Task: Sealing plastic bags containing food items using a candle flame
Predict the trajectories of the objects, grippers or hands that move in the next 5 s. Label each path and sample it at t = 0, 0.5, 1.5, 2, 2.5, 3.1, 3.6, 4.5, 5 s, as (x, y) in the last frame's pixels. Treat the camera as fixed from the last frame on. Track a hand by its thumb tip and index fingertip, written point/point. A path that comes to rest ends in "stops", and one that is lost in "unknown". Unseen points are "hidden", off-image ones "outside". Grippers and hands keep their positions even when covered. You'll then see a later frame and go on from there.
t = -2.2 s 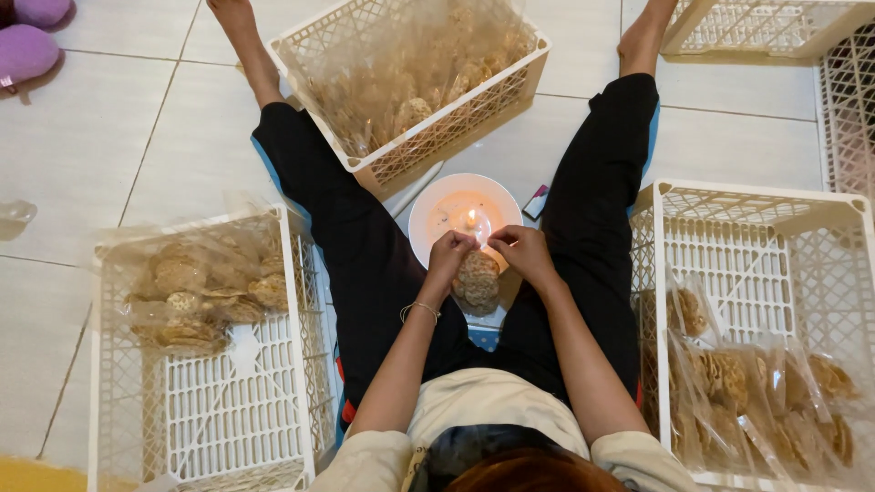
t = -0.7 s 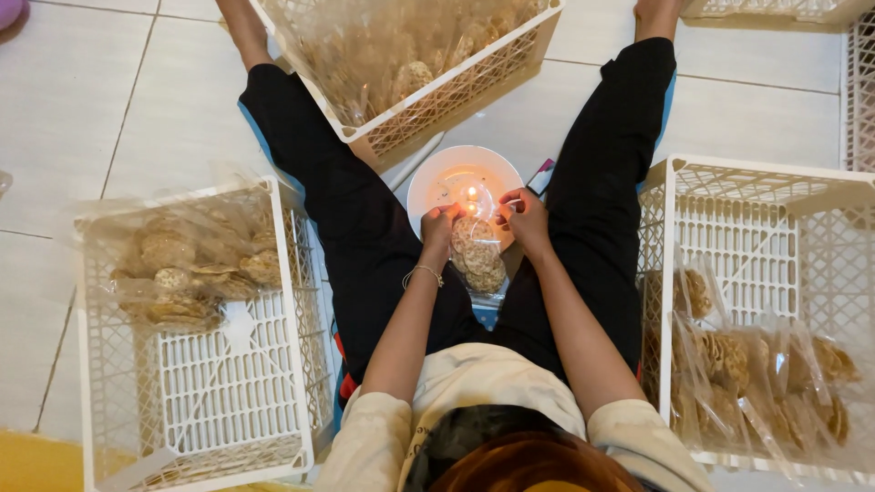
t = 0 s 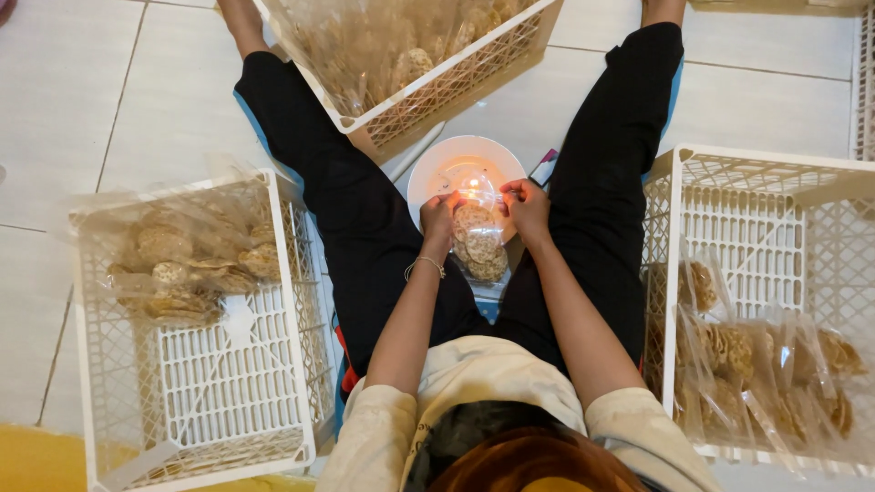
left hand: (461, 190)/(460, 194) (464, 190)/(462, 194) (472, 191)/(470, 195) (475, 192)/(475, 197) (489, 203)/(487, 209) (494, 208)/(492, 213) (496, 210)/(493, 212) (492, 206)/(487, 209) (485, 205)/(482, 210)
right hand: (505, 194)/(501, 188) (508, 193)/(503, 187) (515, 199)/(510, 192) (523, 198)/(515, 189) (499, 207)/(502, 203) (498, 210)/(502, 183) (497, 210)/(497, 191) (499, 209)/(498, 208) (499, 186)/(497, 212)

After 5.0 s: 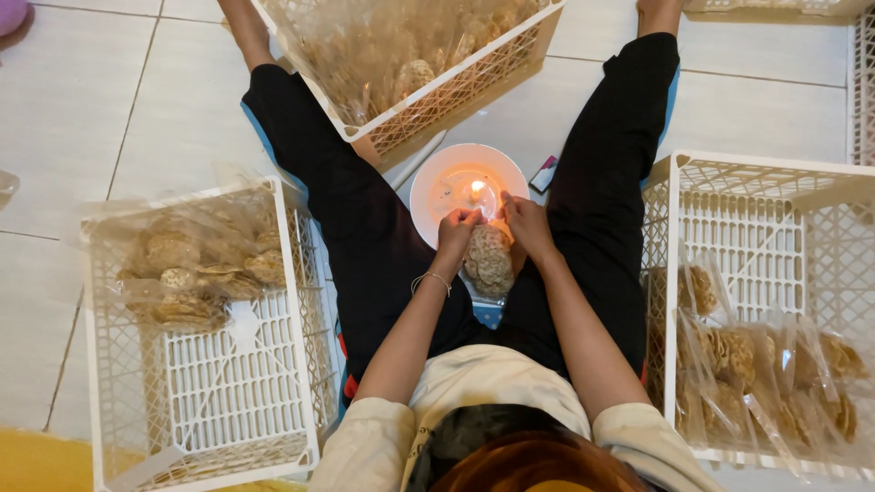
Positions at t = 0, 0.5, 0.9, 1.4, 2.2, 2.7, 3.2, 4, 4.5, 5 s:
left hand: (486, 209)/(483, 214) (482, 209)/(481, 213) (478, 209)/(477, 213) (473, 207)/(473, 211) (464, 200)/(465, 207) (470, 199)/(470, 206) (469, 200)/(471, 205) (473, 197)/(473, 205) stops
right hand: (499, 191)/(497, 216) (529, 172)/(507, 178) (580, 170)/(551, 160) (583, 169)/(554, 161) (514, 191)/(511, 186) (503, 203)/(504, 204) (507, 202)/(506, 205) (511, 200)/(510, 202) (515, 206)/(511, 207) (519, 214)/(512, 211)

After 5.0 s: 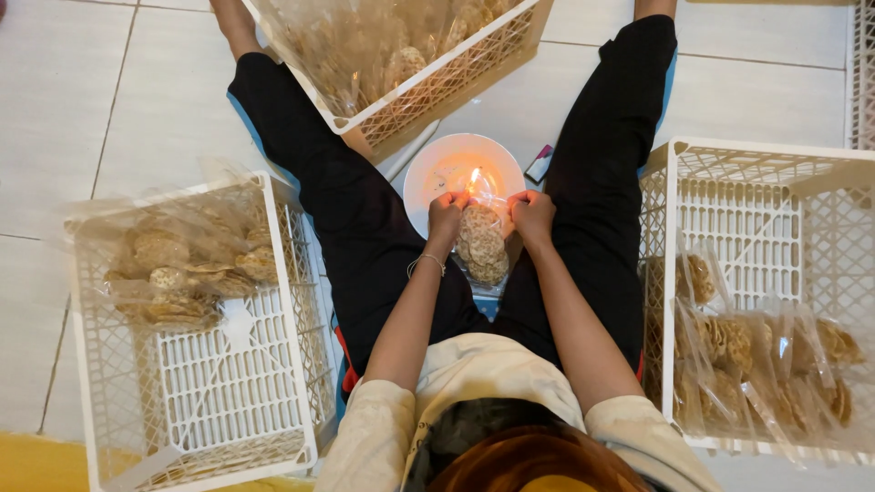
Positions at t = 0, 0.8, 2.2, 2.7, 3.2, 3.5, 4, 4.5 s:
left hand: (472, 192)/(473, 198) (472, 193)/(472, 199) (475, 194)/(476, 200) (468, 192)/(469, 197) (470, 194)/(470, 200) (473, 194)/(473, 200) (482, 200)/(482, 207) (489, 202)/(489, 206)
right hand: (514, 205)/(507, 203) (513, 204)/(508, 201) (516, 202)/(511, 202) (508, 199)/(506, 199) (512, 203)/(507, 203) (514, 206)/(508, 206) (507, 207)/(505, 205) (496, 207)/(499, 203)

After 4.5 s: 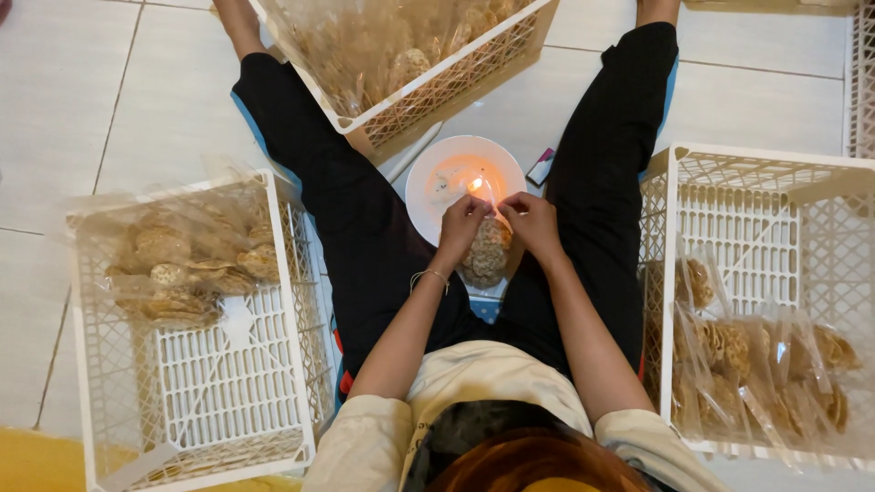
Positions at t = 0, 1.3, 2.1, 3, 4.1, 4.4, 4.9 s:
left hand: (492, 202)/(491, 205) (476, 201)/(475, 206) (473, 195)/(474, 200) (477, 196)/(476, 202) (492, 204)/(490, 205) stops
right hand: (498, 206)/(501, 202) (500, 205)/(495, 197) (504, 200)/(495, 195) (507, 201)/(499, 196) (495, 204)/(494, 200) (492, 204)/(503, 186) (498, 205)/(500, 179)

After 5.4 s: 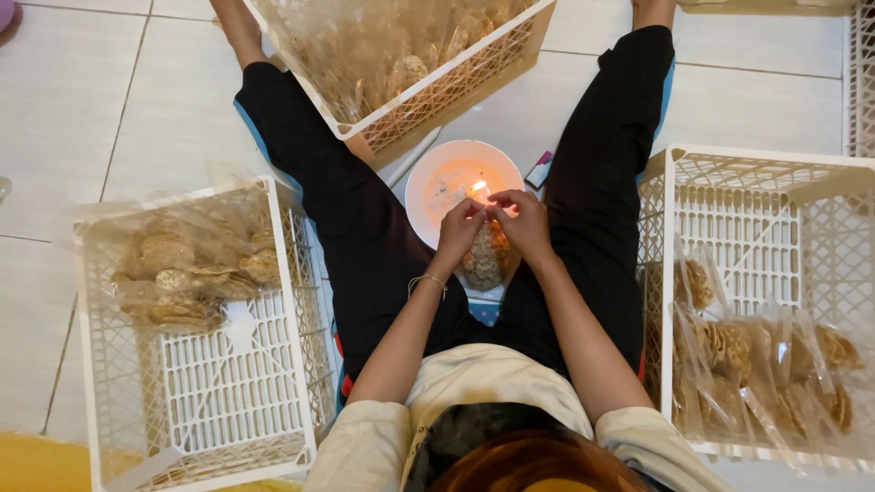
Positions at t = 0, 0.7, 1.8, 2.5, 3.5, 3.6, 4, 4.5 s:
clear plastic bag of round crackers: (485, 251) (486, 251) (506, 240) (800, 262) (729, 306) (722, 308) (723, 295) (723, 295)
left hand: (487, 211)/(488, 209) (490, 209)/(491, 209) (485, 204)/(478, 187) (448, 202)/(441, 191) (443, 206)/(436, 197) (444, 206)/(437, 198) (437, 209)/(431, 197) (432, 209)/(429, 198)
right hand: (487, 208)/(489, 197) (488, 205)/(491, 205) (505, 235)/(534, 239) (781, 265)/(804, 278) (724, 239)/(685, 269) (713, 246)/(696, 260) (722, 232)/(701, 239) (735, 234)/(728, 230)

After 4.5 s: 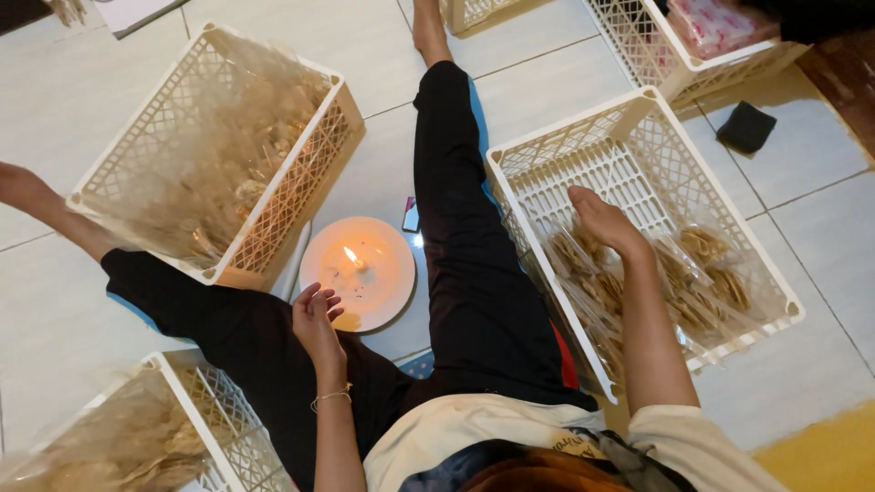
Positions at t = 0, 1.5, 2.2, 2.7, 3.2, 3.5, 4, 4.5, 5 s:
clear plastic bag of round crackers: outside outside outside outside (229, 377) (370, 322) (392, 311) (393, 314) (400, 318)
left hand: (321, 295)/(315, 286) (188, 488)/outside (182, 478)/(144, 478) outside (256, 360)/(224, 361) (381, 323)/(359, 313) (413, 324)/(396, 294) (416, 325)/(397, 295) (417, 332)/(407, 303)
right hand: (566, 193)/(569, 188) (404, 304)/(393, 286) (417, 303)/(408, 290) (419, 303)/(410, 291) (392, 300)/(379, 282) (395, 295)/(386, 284) (413, 276)/(409, 274) (434, 263)/(432, 232) (431, 269)/(436, 230)

